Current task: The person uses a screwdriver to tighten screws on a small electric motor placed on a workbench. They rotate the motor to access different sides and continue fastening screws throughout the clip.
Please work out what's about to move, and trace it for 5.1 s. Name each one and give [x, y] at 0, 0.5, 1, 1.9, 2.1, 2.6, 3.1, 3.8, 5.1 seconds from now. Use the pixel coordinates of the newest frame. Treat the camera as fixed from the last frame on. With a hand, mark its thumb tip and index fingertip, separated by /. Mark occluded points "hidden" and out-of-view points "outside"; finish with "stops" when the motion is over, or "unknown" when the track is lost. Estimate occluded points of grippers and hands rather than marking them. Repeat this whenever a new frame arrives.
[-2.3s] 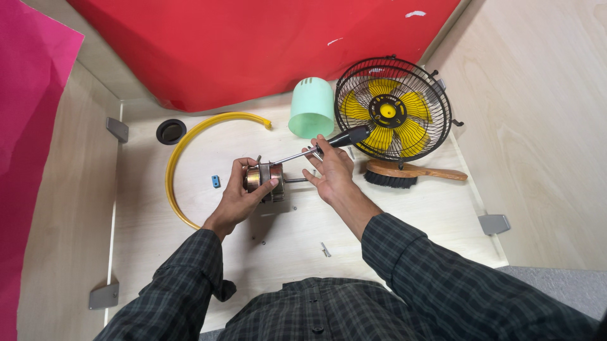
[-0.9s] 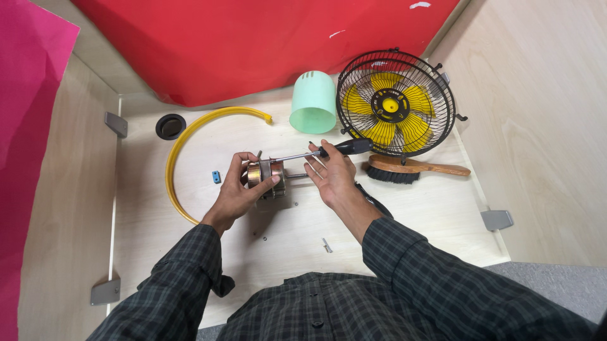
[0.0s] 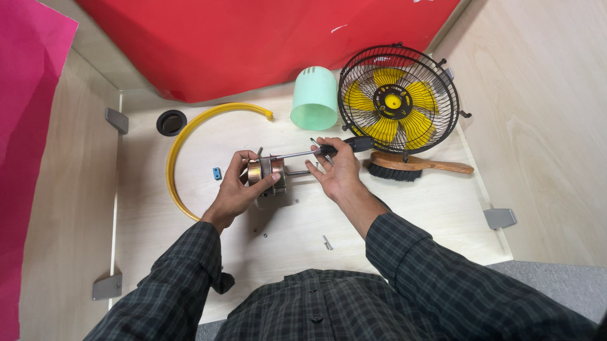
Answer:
black-handled Phillips screwdriver: [324, 150] [325, 145] [326, 144] [326, 150] [324, 137] [326, 147] [324, 143] stops

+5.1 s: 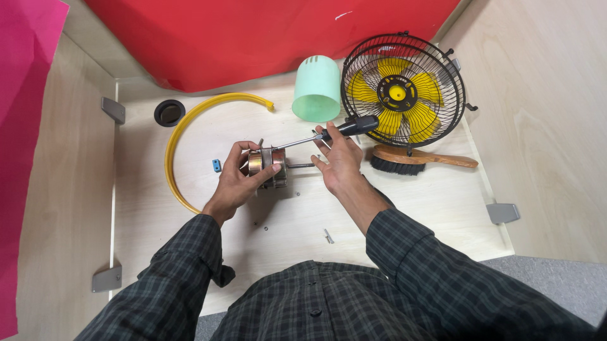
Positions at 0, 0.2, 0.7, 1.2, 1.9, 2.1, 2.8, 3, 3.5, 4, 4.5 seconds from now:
left hand: [276, 170]/[260, 149] [277, 171]/[261, 149] [278, 170]/[261, 146] [278, 168]/[263, 142] [278, 169]/[261, 144] [278, 168]/[262, 146] [277, 169]/[260, 147] [277, 169]/[260, 147] [277, 168]/[260, 148] [255, 148]/[259, 151] [256, 151]/[258, 153]
right hand: [329, 124]/[329, 127] [327, 123]/[331, 127] [327, 127]/[335, 135] [321, 131]/[333, 136] [328, 131]/[334, 133] [330, 137]/[328, 135] [328, 132]/[328, 138] [327, 130]/[330, 140] [328, 131]/[332, 142] [331, 135]/[329, 136] [330, 131]/[329, 135]

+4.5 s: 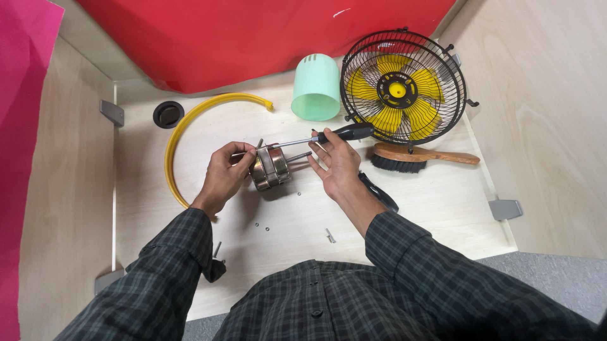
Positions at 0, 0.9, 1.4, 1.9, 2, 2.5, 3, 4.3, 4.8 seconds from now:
left hand: [253, 153]/[256, 154] [255, 154]/[257, 157] [256, 156]/[260, 159] [259, 160]/[262, 162] [259, 160]/[263, 162] [262, 161]/[264, 163] [262, 164]/[265, 163] [284, 186]/[266, 155] [280, 179]/[261, 155]

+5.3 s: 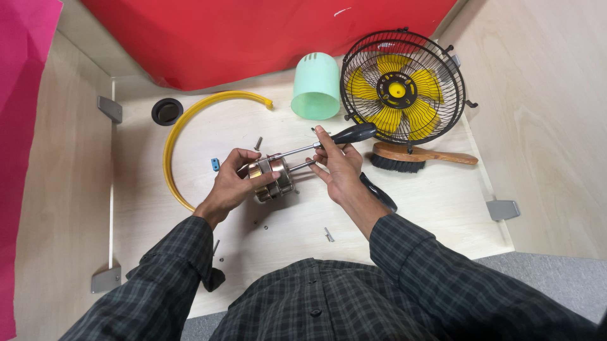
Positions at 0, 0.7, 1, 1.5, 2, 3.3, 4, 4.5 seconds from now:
small metal electric motor: [270, 177] [267, 167] [256, 170] stops
black-handled Phillips screwdriver: [326, 142] [330, 141] [331, 152] [314, 169] [332, 174] [324, 164] [351, 138] [344, 144]
left hand: [276, 180]/[259, 160] [282, 197]/[259, 148] [272, 198]/[246, 152] [277, 202]/[214, 143] [233, 181]/[234, 158] [245, 145]/[246, 145] [240, 147]/[239, 149] [210, 154]/[207, 152]
right hand: [317, 134]/[326, 146] [322, 134]/[326, 131] [319, 152]/[319, 144] [297, 167]/[300, 167] [309, 179]/[320, 174] [300, 165]/[313, 167] [340, 138]/[344, 132] [334, 139]/[333, 134]

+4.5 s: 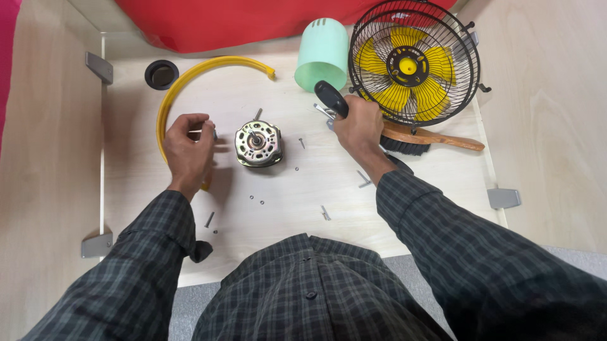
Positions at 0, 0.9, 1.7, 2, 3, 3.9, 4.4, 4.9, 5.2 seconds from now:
small metal electric motor: [258, 144] [258, 144] [258, 143] [260, 144] [258, 142] [259, 135] [275, 123] [285, 121] [286, 118]
black-handled Phillips screwdriver: [352, 120] [320, 133] [308, 140] [312, 145] [310, 149] [298, 130] [319, 131] [330, 129] [334, 136]
small metal nut: [251, 197] hidden hidden hidden [278, 180] [246, 162] [259, 137] [259, 128] [263, 145]
left hand: [212, 123]/[209, 121] [264, 197]/[266, 187] [273, 185]/[272, 177] [274, 184]/[272, 177] [276, 182]/[273, 175] [245, 162]/[240, 148] [259, 139]/[252, 119] [260, 131]/[253, 123] [261, 147]/[254, 134]
right hand: [342, 115]/[341, 109] [296, 150]/[310, 130] [279, 158]/[297, 142] [282, 161]/[300, 146] [284, 155]/[296, 150] [269, 128]/[282, 129] [296, 118]/[308, 127] [311, 122]/[318, 128] [321, 128]/[324, 124]

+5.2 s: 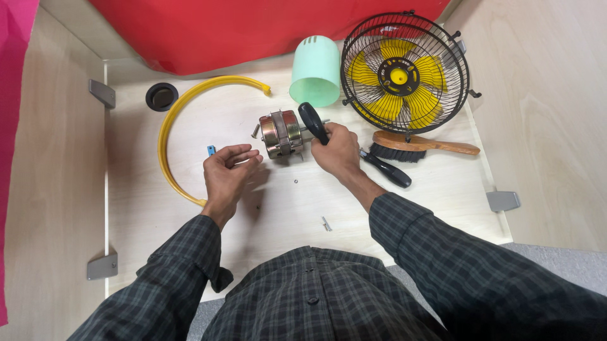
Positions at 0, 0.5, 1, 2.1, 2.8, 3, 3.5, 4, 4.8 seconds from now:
black-handled Phillips screwdriver: [329, 146] [344, 165] [337, 159] hidden hidden hidden hidden hidden hidden
small metal nut: [260, 157] [264, 168] [266, 154] [273, 148] stops
left hand: [259, 159]/[251, 147] [262, 170]/[255, 159] [265, 156]/[256, 146] [273, 152]/[262, 142] [272, 150]/[268, 145] [273, 148]/[269, 144] [272, 147]/[269, 147] [271, 143]/[268, 144] [272, 144]/[271, 149]
right hand: [317, 138]/[319, 134] [327, 167]/[333, 158] [318, 155]/[325, 140] [289, 145]/[292, 145] stops

